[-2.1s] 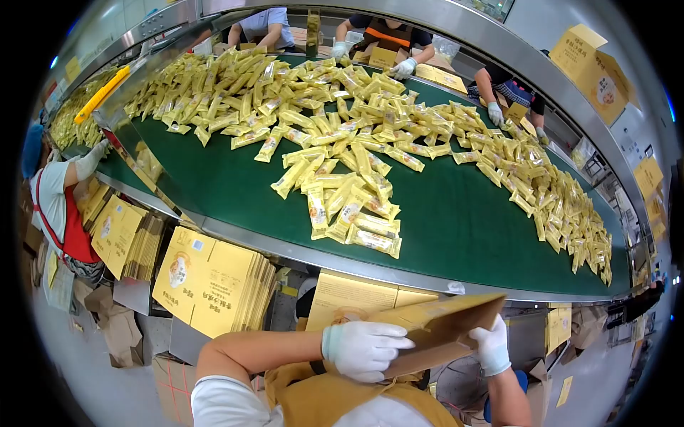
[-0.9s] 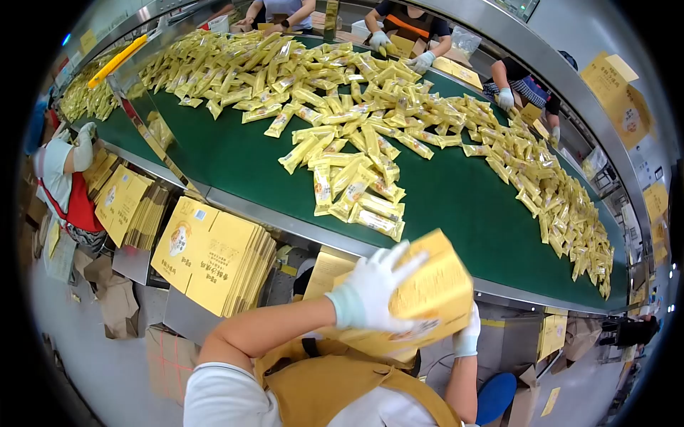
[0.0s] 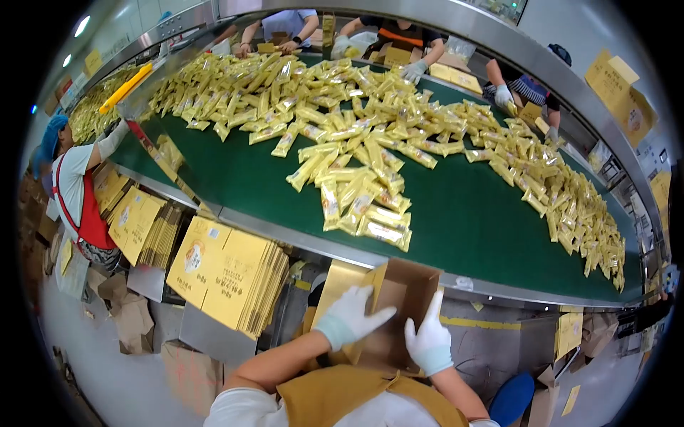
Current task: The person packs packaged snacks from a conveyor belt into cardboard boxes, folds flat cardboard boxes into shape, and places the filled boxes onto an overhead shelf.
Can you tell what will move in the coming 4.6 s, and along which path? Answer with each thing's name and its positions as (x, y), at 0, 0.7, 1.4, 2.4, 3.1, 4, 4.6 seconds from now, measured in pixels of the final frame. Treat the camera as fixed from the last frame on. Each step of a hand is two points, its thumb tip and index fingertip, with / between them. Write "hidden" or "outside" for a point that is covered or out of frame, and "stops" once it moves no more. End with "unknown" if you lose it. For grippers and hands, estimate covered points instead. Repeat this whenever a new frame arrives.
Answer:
yellow cardboard box: (395, 317) (383, 310) stops
bunch of yellow snack packets: (344, 206) (344, 206) (379, 194) (365, 210) (353, 209) (331, 168) (345, 197)
bunch of yellow snack packets: (386, 227) (386, 227) (412, 220) (432, 230) (431, 227) (382, 218) (412, 227)
left hand: (384, 306)/(369, 295) (357, 248)/(351, 219) (386, 210)/(386, 187) (374, 223)/(377, 205) (369, 220)/(363, 189) (362, 163)/(344, 162) (349, 218)/(339, 183)
right hand: (409, 324)/(443, 293) (435, 257)/(446, 239) (414, 236)/(418, 211) (434, 242)/(439, 229) (430, 245)/(435, 214) (384, 234)/(385, 206) (412, 248)/(417, 220)

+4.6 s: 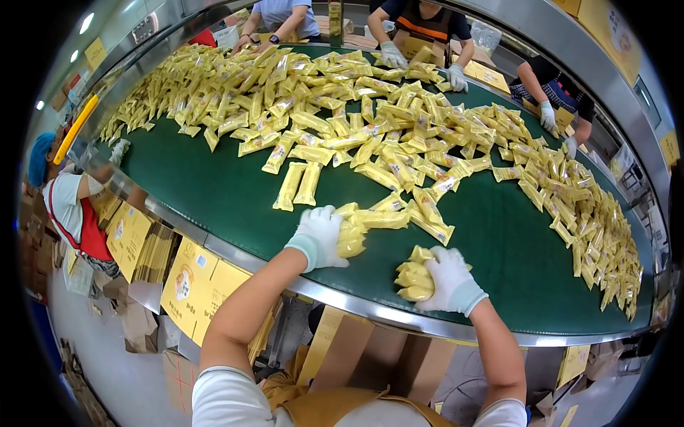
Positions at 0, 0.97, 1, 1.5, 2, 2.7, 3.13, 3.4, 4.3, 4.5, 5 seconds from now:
bunch of yellow snack packets: (344, 231) (343, 303) (352, 310) (410, 377) (398, 349) (388, 345) stops
bunch of yellow snack packets: (421, 275) (415, 373) (406, 376) hidden hidden (371, 375) stops
bunch of yellow snack packets: hidden (379, 218) (379, 218) (379, 218) (379, 218) (379, 218) (380, 215) (376, 232) (409, 235) (406, 227) (401, 245)
bunch of yellow snack packets: hidden (428, 217) (428, 217) (428, 217) (428, 217) (428, 217) (433, 213) (442, 241) (448, 218) (447, 219) (444, 240)
left hand: (346, 261)/(336, 215) (292, 274)/(371, 271) (294, 280)/(383, 279) (396, 398)/(424, 365) (388, 355)/(398, 342) (385, 204)/(379, 185) (401, 215)/(404, 183) (378, 272)/(394, 228) (404, 243)/(411, 224) (396, 232)/(403, 219) (401, 267)/(404, 226)
right hand: (418, 304)/(428, 268) (424, 389)/(423, 363) (421, 392)/(417, 370) (353, 395)/(351, 376) (354, 399)/(359, 374) (440, 218)/(446, 201) (417, 223)/(424, 195) (435, 266)/(443, 232) (445, 229)/(457, 224) (452, 231)/(457, 225) (438, 266)/(459, 234)

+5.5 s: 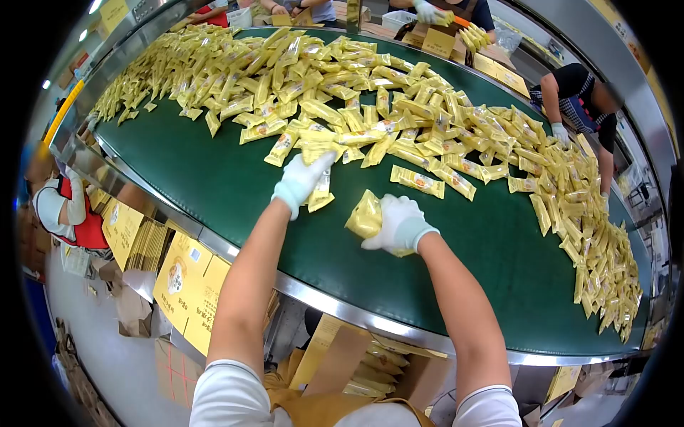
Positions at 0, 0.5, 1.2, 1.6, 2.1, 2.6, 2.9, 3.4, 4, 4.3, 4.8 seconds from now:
bunch of yellow snack packets: (317, 155) (358, 219) (327, 274) (372, 365) (394, 371) (389, 361) stops
bunch of yellow snack packets: (371, 220) (434, 290) (446, 357) (350, 394) (348, 399) (367, 384) stops
bunch of yellow snack packets: hidden hidden hidden hidden hidden (320, 177) (308, 155) (366, 234) (404, 269) (393, 269) (371, 279)
bunch of yellow snack packets: hidden (434, 181) (434, 181) (434, 181) (434, 181) (434, 181) (433, 180) (435, 244) (447, 256) (424, 263) (457, 302)
left hand: (334, 157)/(320, 160) (368, 244)/(356, 193) (320, 288)/(346, 248) (343, 384)/(403, 325) (387, 375)/(416, 357) (363, 316)/(378, 296) (340, 170)/(324, 136) (390, 269)/(394, 220) (385, 266)/(404, 253) (374, 280)/(388, 249) (350, 285)/(369, 248)
right hand: (367, 248)/(388, 215) (424, 315)/(445, 268) (432, 399)/(461, 328) (357, 405)/(357, 373) (364, 406)/(362, 387) (440, 364)/(425, 347) (433, 203)/(447, 172) (430, 261)/(444, 235) (449, 271)/(466, 254) (424, 278)/(439, 257) (449, 333)/(476, 295)

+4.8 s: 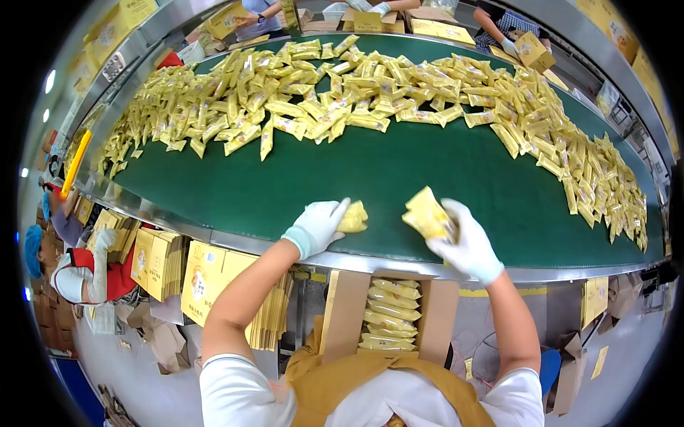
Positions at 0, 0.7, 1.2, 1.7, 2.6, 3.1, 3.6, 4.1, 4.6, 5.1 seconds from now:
yellow cardboard box: (389, 318) (389, 318) (389, 312) (403, 313) hidden outside outside outside outside hidden
yellow cardboard box: hidden hidden hidden (401, 311) (401, 311) (401, 311) (393, 320) (422, 332) (562, 275) (550, 166)
bunch of yellow snack packets: (349, 217) (405, 331) (397, 331) hidden hidden hidden hidden hidden hidden hidden
bunch of yellow snack packets: (430, 218) (377, 357) (398, 358) hidden hidden hidden hidden hidden hidden hidden
left hand: (341, 234)/(347, 199) (390, 334)/(408, 309) (399, 365)/(408, 324) (319, 295)/(321, 284) outside (372, 160)/(374, 138) (357, 294)/(327, 282) (376, 301)/(366, 271) (447, 268)/(456, 240) (467, 261)/(476, 234)
right hand: (430, 245)/(444, 207) (393, 363)/(388, 355) (408, 282)/(424, 264) (466, 300)/(468, 294) unknown

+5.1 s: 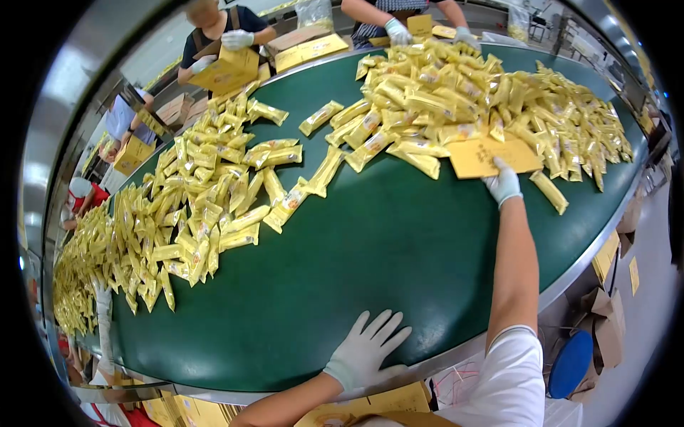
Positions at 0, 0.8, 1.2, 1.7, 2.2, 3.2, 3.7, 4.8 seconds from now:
yellow cardboard box: (492, 155) (382, 157) (348, 193) (356, 120) (415, 111) (328, 189) (234, 302) outside
heap of yellow snack packets: (454, 115) (324, 187) (262, 265) (262, 265) (262, 265) (262, 265) (239, 291) (238, 312)
left hand: (403, 368)/(407, 328) (399, 370)/(401, 328) (372, 340)/(359, 317) (376, 339)/(362, 306) (376, 339)/(362, 305) (370, 338)/(356, 309) (313, 367)/(294, 346) outside
right hand: (494, 156)/(491, 149) (427, 208)/(424, 185) (429, 271)/(432, 243) (393, 178)/(396, 165) (455, 163)/(458, 150) (389, 243)/(391, 221) (307, 361)/(289, 341) (492, 416)/(491, 373)

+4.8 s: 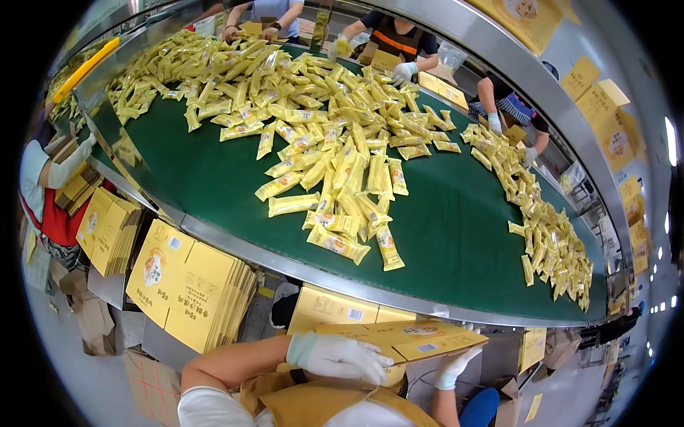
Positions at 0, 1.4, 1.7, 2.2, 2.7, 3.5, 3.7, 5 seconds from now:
yellow cardboard box: (398, 342) (382, 341) (386, 338) (394, 350) (368, 346) (360, 338) stops
bunch of yellow snack packets: (336, 235) (336, 235) (336, 235) (336, 235) (336, 235) (336, 235) (341, 240) (349, 243)
bunch of yellow snack packets: (385, 237) (385, 237) (385, 237) (385, 237) (385, 237) (385, 237) (379, 229) (413, 245)
left hand: (358, 377)/(378, 385) (390, 340)/(389, 324) (379, 373)/(410, 329) (364, 338)/(376, 316) (333, 316)/(325, 316) (336, 293)/(337, 265) (353, 257)/(350, 214) (353, 253)/(350, 231)
right hand: (482, 347)/(477, 329) (408, 366)/(451, 321) (408, 346)/(433, 317) (439, 351)/(429, 339) (386, 356)/(419, 323) (415, 291)/(427, 275) (373, 234)/(389, 202) (426, 255)/(435, 238)

